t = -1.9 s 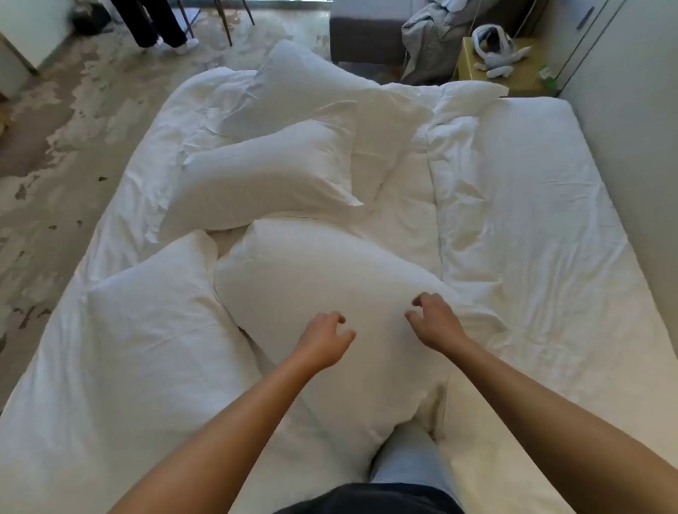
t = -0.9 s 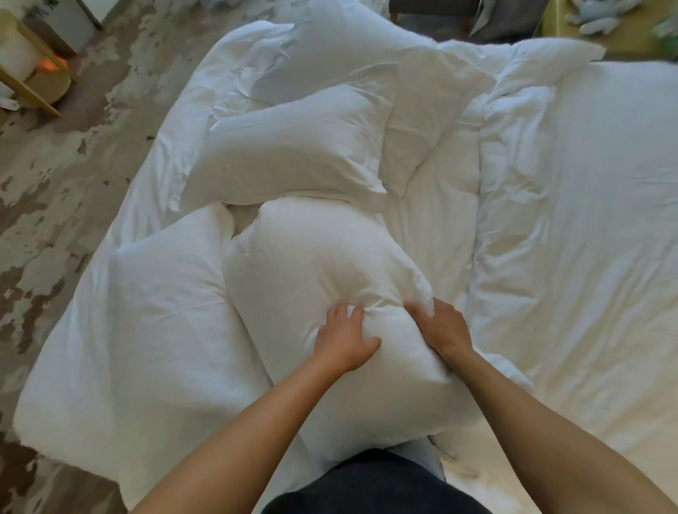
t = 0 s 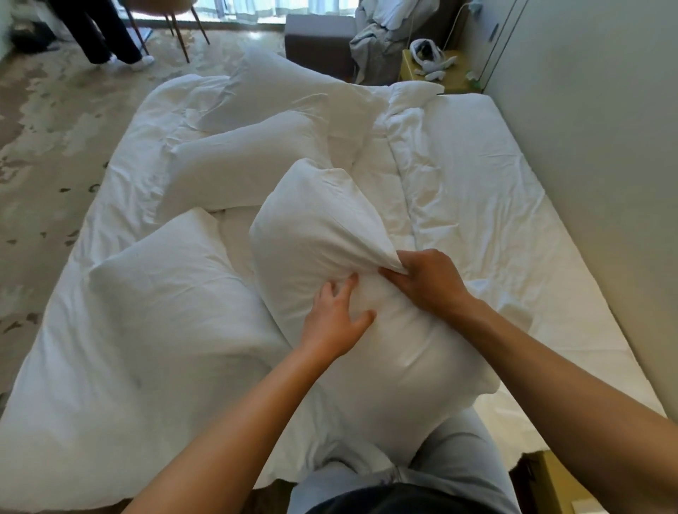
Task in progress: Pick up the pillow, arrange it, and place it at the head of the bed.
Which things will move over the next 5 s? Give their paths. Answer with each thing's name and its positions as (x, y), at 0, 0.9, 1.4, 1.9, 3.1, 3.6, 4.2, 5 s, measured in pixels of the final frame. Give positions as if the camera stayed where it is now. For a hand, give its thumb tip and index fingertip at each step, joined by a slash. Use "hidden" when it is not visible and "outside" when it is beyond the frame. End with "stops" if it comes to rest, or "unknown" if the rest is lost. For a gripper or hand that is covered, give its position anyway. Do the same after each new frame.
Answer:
large white pillow: (371, 313) (564, 357) (556, 375) (551, 365) (491, 351) (479, 351) (508, 375) outside
left hand: (374, 311)/(353, 273) (503, 311)/(489, 271) (515, 354)/(502, 325) (513, 332)/(512, 293) (470, 290)/(467, 294) (450, 300)/(449, 299) (453, 297)/(443, 311) outside
right hand: (384, 268)/(396, 276) (579, 312)/(579, 311) (578, 375)/(602, 381) (604, 372)/(617, 383) (633, 388)/(629, 405) (619, 396)/(611, 410) (640, 404)/(630, 413) outside

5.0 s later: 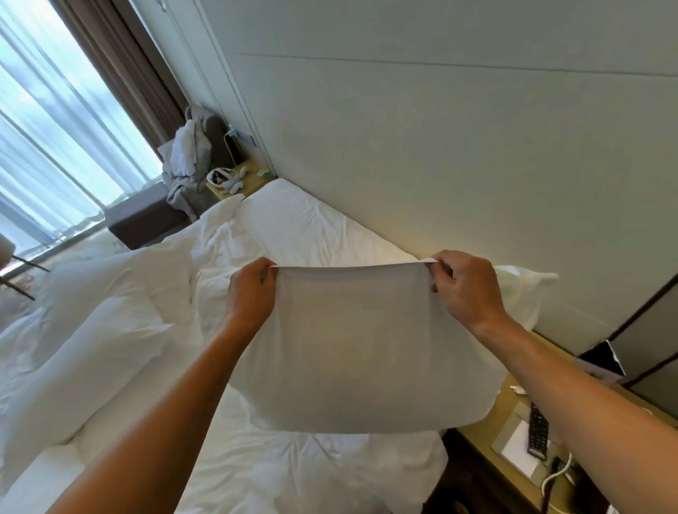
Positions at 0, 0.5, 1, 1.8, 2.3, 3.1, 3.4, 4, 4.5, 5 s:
large white pillow: (366, 344) (434, 312) (439, 306) (423, 298) (426, 299) (424, 296) (420, 292) (404, 281) (406, 268) (418, 261)
left hand: (269, 267)/(279, 274) (358, 229)/(365, 236) (373, 201)/(377, 210) (372, 211)/(373, 217) (373, 222)/(373, 230) (371, 228)/(373, 230) (360, 209)/(360, 221) (346, 182)/(344, 192) (353, 164)/(354, 175) (389, 224)/(381, 214)
right hand: (432, 259)/(428, 270) (530, 239)/(524, 254) (522, 219)/(517, 236) (470, 236)/(468, 250) (469, 244)/(468, 250) (476, 239)/(476, 244) (464, 227)/(465, 237) (434, 205)/(436, 219) (433, 184)/(428, 197) (445, 194)/(452, 188)

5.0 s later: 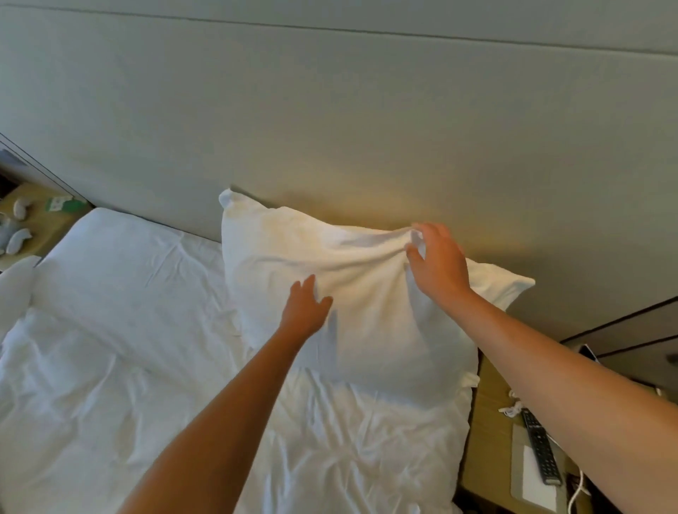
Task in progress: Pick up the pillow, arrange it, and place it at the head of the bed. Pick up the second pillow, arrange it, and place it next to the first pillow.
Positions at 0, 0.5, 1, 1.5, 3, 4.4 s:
large white pillow: (360, 302) (364, 306) (359, 321) stops
left hand: (329, 297)/(307, 276) (387, 348)/(366, 331) outside outside outside outside
right hand: (411, 245)/(414, 231) (451, 325)/(443, 292) outside outside outside outside

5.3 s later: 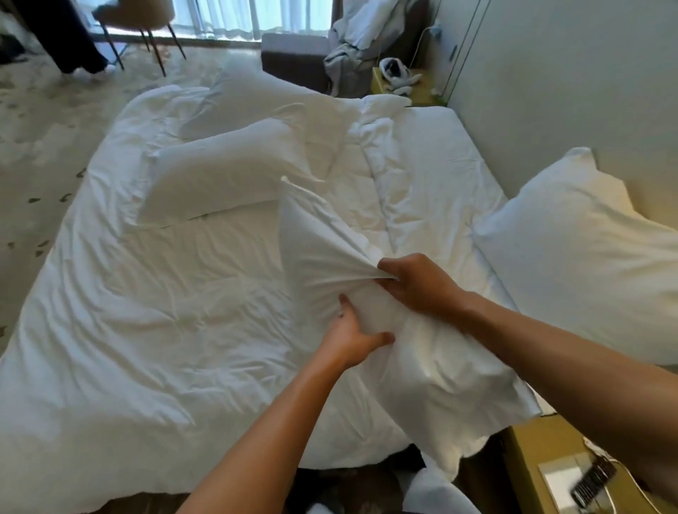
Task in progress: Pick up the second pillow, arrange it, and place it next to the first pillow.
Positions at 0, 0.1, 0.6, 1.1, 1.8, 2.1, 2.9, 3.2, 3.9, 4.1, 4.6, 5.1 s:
smaller white pillow: (392, 329) (413, 325) (487, 325) (493, 318) (462, 316) (454, 311) (459, 320) (467, 315) (567, 274) (596, 286) (572, 306) (555, 273)
left hand: (396, 333)/(337, 291) (419, 334)/(357, 292) (473, 310)/(443, 284) (479, 297)/(457, 269) (439, 279)/(438, 284) (436, 276)/(434, 282) (419, 274)/(417, 284) (421, 258)/(416, 270) (545, 200)/(533, 212) (576, 212)/(564, 222) (554, 231)/(543, 239) (548, 212)/(541, 209)
right hand: (381, 278)/(393, 283) (407, 281)/(416, 283) (502, 301)/(512, 308) (512, 297)/(515, 301) (524, 299)/(526, 301) (537, 296)/(526, 302) (527, 316)/(532, 323) (533, 305)/(531, 313) (651, 298)/(642, 303) outside/(669, 323) (630, 325)/(623, 329) (612, 280)/(604, 288)

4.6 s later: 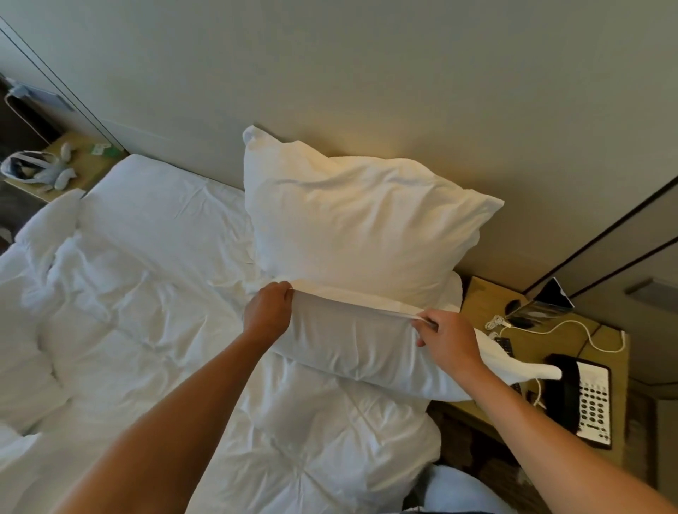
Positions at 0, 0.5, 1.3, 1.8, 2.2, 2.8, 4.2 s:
smaller white pillow: (366, 341) (328, 311) (306, 318) (302, 295) (308, 296) (324, 279) (317, 284)
left hand: (285, 287)/(287, 298) (266, 263)/(261, 259) (289, 356)/(270, 347) (295, 321)/(273, 315) (324, 327)/(297, 322) (350, 298)/(311, 303) (351, 308)/(315, 301)
right hand: (414, 321)/(413, 332) (369, 276)/(371, 289) (294, 288)/(304, 296) (290, 252)/(299, 254) (326, 285)/(345, 274) (338, 257)/(349, 271) (361, 270)/(359, 259)

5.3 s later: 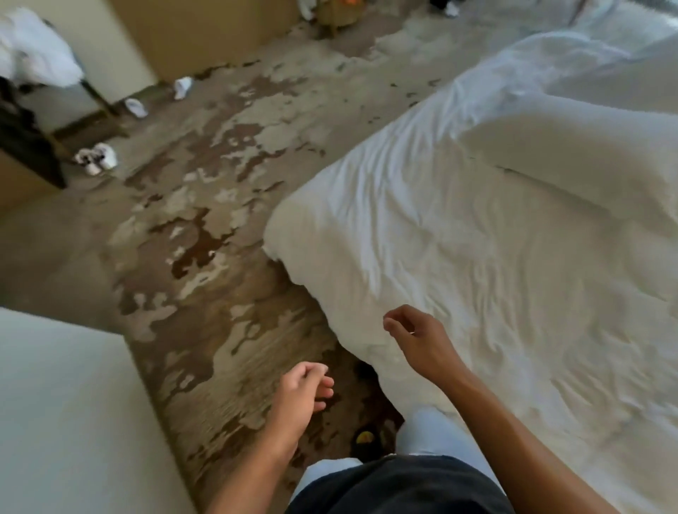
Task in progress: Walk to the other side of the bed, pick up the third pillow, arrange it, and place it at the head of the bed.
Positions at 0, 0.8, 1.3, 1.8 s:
left hand: (320, 367)/(331, 373) (195, 200)/(207, 202) (135, 119)/(142, 122) (205, 12)/(210, 22)
right hand: (387, 318)/(383, 323) (248, 187)/(248, 191) (181, 110)/(179, 112) (236, 51)/(235, 53)

